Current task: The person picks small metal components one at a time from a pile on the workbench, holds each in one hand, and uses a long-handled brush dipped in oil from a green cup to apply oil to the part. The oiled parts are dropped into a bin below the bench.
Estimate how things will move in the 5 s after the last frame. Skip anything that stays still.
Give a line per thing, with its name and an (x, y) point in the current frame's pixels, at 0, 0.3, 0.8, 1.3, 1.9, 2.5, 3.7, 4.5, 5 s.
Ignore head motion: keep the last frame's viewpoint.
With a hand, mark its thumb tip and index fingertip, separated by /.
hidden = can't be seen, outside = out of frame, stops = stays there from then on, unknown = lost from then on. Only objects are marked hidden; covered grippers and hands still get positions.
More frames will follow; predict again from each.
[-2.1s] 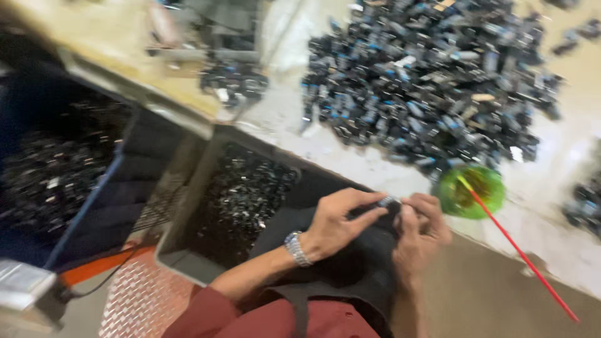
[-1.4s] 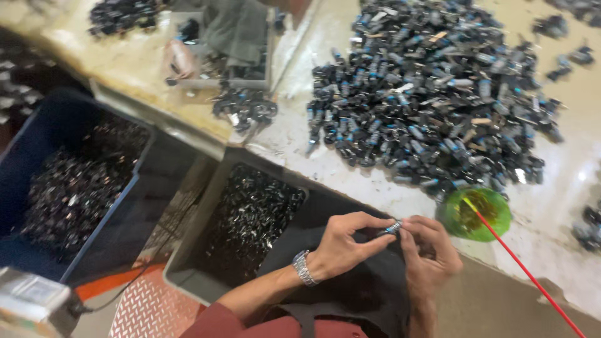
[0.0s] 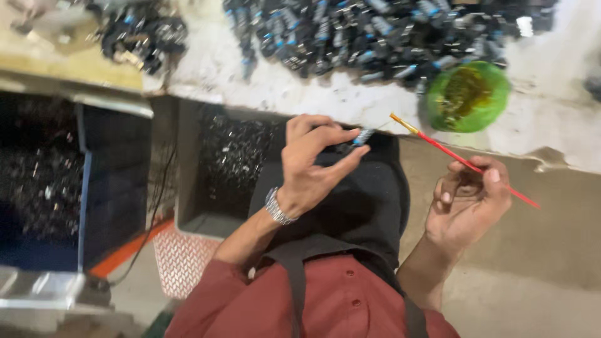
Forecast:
long red-handled brush: (464, 161) (448, 163) (448, 167) (497, 147) (514, 151) stops
small lock cylinder with key: hidden hidden hidden hidden (276, 88) (284, 65) (289, 108) (310, 108) (317, 106)
left hand: (360, 149)/(352, 131) (360, 147)/(351, 129) (360, 148)/(351, 131) (284, 134)/(281, 121) (290, 95)/(271, 73) (289, 84)/(284, 56) (289, 121)/(283, 98) (306, 122)/(304, 99) (315, 124)/(313, 102)
right hand: (502, 176)/(479, 168) (480, 177)/(461, 166) (483, 184)/(464, 177) (503, 159)/(492, 152) (343, 139)/(361, 99) (378, 125)/(379, 120) (388, 157)/(386, 149) (365, 143)/(379, 141) (365, 123)/(369, 121)

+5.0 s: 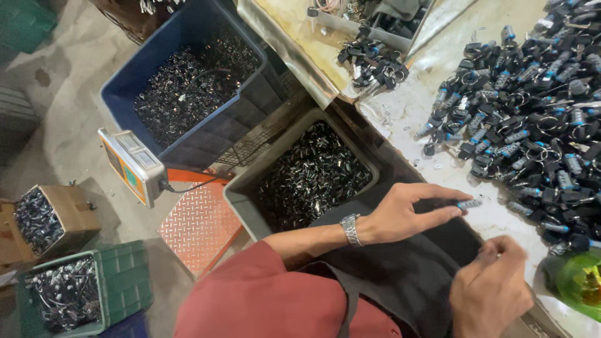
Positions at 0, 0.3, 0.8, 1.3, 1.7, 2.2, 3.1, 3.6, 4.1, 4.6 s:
small lock cylinder with key: (466, 204) (462, 209) (473, 224) (471, 236) (476, 248) (487, 262) (484, 253) (485, 256) (476, 270) (437, 264)
left hand: (453, 215)/(464, 198) (450, 221)/(460, 204) (459, 236)/(472, 219) (462, 247)/(477, 227) (468, 259)/(482, 240) (461, 259)/(485, 258) (466, 259)/(490, 246) (470, 266)/(488, 252) (468, 279)/(491, 263) (437, 283)/(456, 267)
right hand: (485, 246)/(490, 248) (487, 225)/(491, 229) (494, 235)/(498, 231) (485, 254)/(491, 252) (489, 252)/(499, 254) (483, 275)/(499, 273) (496, 266)/(496, 266) (497, 265)/(500, 262) (500, 278)/(502, 269) (518, 288)/(520, 271)

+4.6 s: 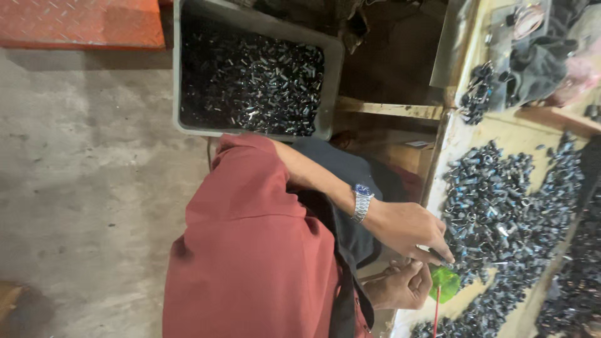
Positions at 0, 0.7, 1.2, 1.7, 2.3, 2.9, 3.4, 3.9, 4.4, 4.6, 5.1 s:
long red-handled brush: (437, 315) (437, 315) (437, 315) (437, 315) (425, 325) (423, 323) outside (432, 335) stops
small lock cylinder with key: (438, 255) (418, 251) (412, 250) (432, 252) (439, 262) (441, 260) (441, 212) hidden hidden hidden hidden
small lock cylinder with key: hidden hidden hidden hidden hidden hidden hidden (440, 211) (449, 218) (431, 241) (418, 263)
left hand: (433, 266)/(449, 263) (422, 265)/(430, 258) (420, 252)/(438, 256) (425, 250)/(439, 250) (430, 262)/(447, 258) (431, 260)/(449, 256) (431, 218)/(449, 214) (436, 214)/(444, 208) (442, 219)/(452, 213) (424, 241)/(441, 238) (412, 262)/(436, 263)
right hand: (429, 280)/(430, 272) (424, 258)/(420, 248) (400, 248)/(404, 244) (413, 324)/(406, 321) outside/(400, 335) outside/(396, 332) outside (405, 249)/(417, 253) (416, 251)/(426, 254) (407, 263)/(414, 263) (408, 266)/(415, 272)

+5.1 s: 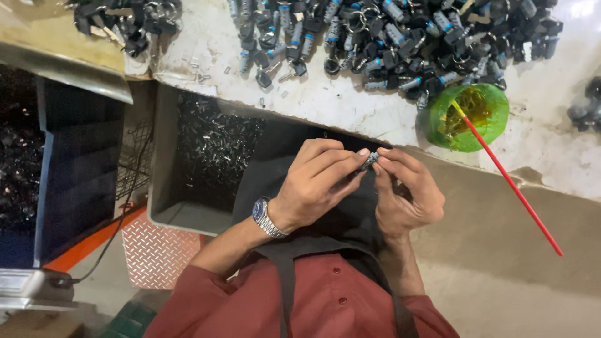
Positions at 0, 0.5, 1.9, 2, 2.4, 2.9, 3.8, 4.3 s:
long red-handled brush: (507, 178) (503, 185) (514, 176) (514, 176) (514, 176) (514, 176) (514, 176) (489, 196)
small lock cylinder with key: hidden hidden hidden (253, 64) (272, 102) (358, 162) (367, 169) (380, 154)
left hand: (359, 174)/(365, 152) (365, 170)/(370, 150) (275, 67)/(267, 43) (278, 62)/(273, 43) (290, 108)/(277, 93) (350, 175)/(350, 157) (363, 176)/(364, 159) (373, 164)/(375, 144)
right hand: (378, 161)/(386, 160) (507, 194)/(510, 182) (385, 161)/(396, 159) (357, 156)/(371, 138) (356, 141)/(362, 133) (368, 160)/(374, 160) (490, 180)/(495, 176) (522, 213)/(492, 199)

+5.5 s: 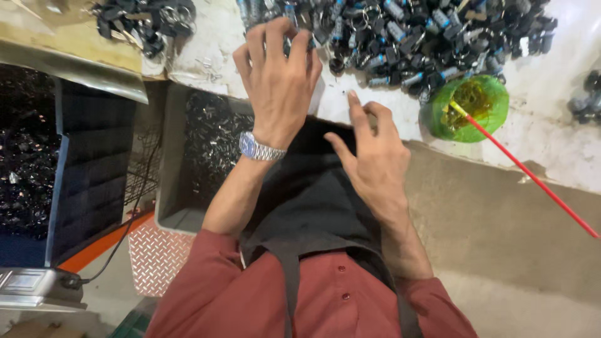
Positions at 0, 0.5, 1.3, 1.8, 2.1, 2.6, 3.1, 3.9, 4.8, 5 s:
small lock cylinder with key: (289, 44) (307, 111) (370, 152) (310, 116) (311, 122) (301, 127) (324, 134) (342, 134) (373, 163) (378, 166)
left hand: (313, 51)/(304, 32) (312, 126)/(314, 103) (366, 162)/(362, 140) (312, 128)/(304, 105) (313, 134)/(305, 113) (304, 137)/(297, 115) (324, 143)/(317, 121) (345, 146)/(341, 123) (367, 176)/(366, 154) (370, 178)/(369, 155)
right hand: (337, 140)/(355, 105) (352, 153)/(352, 145) (400, 152)/(396, 148) (369, 163)/(366, 150) (356, 161)/(351, 147) (352, 160)/(352, 161) (363, 115)/(366, 106) (372, 116)/(379, 121) (384, 158)/(393, 161) (386, 161)/(398, 165)

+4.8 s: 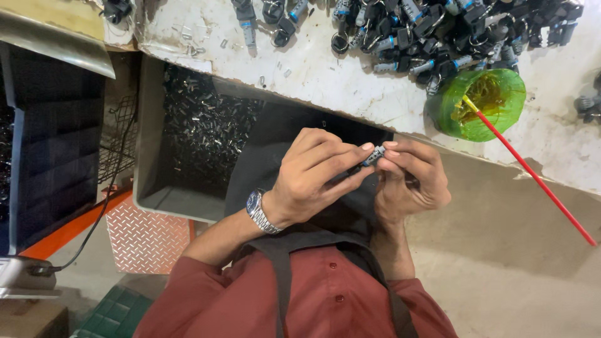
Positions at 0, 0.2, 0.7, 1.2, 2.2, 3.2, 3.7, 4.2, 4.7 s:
long red-handled brush: (530, 171) (530, 171) hidden hidden (479, 185) (527, 164) (527, 164) (527, 164) (527, 176)
small lock cylinder with key: (373, 156) (378, 159) (403, 153) (381, 144) (383, 134) hidden hidden hidden hidden
small lock cylinder with key: hidden hidden hidden hidden hidden (311, 89) (369, 145) (369, 152) (367, 134)
left hand: (367, 170)/(369, 148) (370, 173)/(372, 149) (365, 173)/(375, 158) (367, 160)/(368, 138) (375, 147)/(376, 125) (318, 105)/(311, 79) (356, 138)/(366, 156) (360, 156)/(371, 145) (357, 134)/(374, 134)
right hand: (384, 150)/(393, 153) (386, 152)/(398, 158) (400, 155)/(413, 152) (555, 197)/(536, 184) (496, 202)/(483, 187) (353, 120)/(362, 91) (379, 143)/(387, 141) (438, 149)/(452, 152) (549, 197)/(524, 179)

